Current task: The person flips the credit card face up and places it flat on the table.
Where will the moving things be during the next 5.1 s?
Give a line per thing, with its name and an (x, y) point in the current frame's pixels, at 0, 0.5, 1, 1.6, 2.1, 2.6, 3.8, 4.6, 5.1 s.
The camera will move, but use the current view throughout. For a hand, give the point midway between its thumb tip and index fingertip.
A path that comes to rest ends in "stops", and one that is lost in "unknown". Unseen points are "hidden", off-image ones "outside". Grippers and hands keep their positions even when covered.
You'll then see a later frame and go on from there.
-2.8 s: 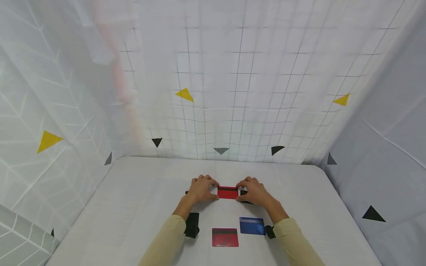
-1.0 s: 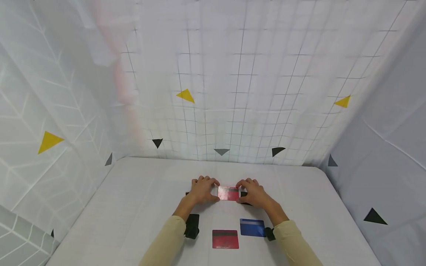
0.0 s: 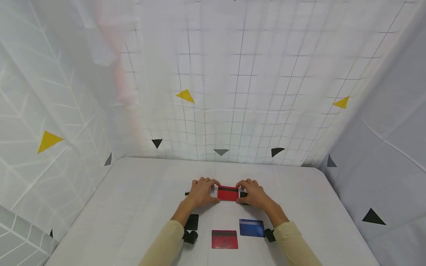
right hand: (240, 195) (240, 194) (239, 196) (238, 195) (237, 194) (236, 193) (234, 189) stops

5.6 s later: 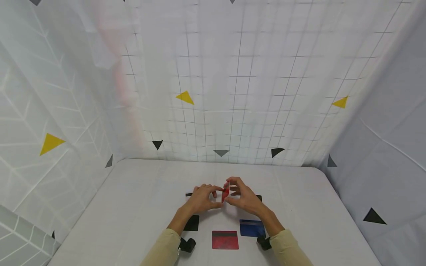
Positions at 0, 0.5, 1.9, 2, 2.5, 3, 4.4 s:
right hand: (230, 190) (229, 191) (229, 193) (229, 193) (229, 194) (227, 193) (232, 199)

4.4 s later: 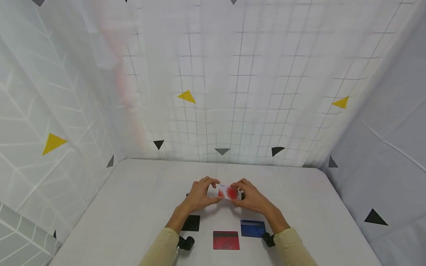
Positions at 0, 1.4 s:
left hand: (226, 191) (222, 199)

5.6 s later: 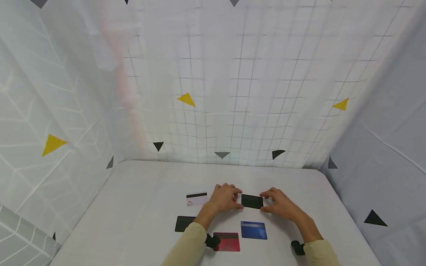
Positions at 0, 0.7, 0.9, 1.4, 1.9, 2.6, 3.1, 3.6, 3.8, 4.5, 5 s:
black VIP credit card: (252, 201) (252, 201) (252, 201) (253, 201) (253, 202) (253, 200) (252, 199) (251, 199) (250, 199) (250, 197) (247, 193)
right hand: (265, 203) (264, 205) (265, 205) (264, 204) (265, 204) (264, 203) (263, 202) (262, 200) (262, 199) (261, 195) (258, 192)

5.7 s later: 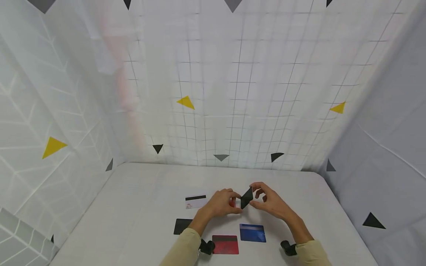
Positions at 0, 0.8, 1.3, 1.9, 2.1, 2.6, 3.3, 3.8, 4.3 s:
right hand: (254, 195) (253, 197) (252, 196) (251, 197) (251, 199) (251, 201) (252, 202) (257, 203) (260, 203)

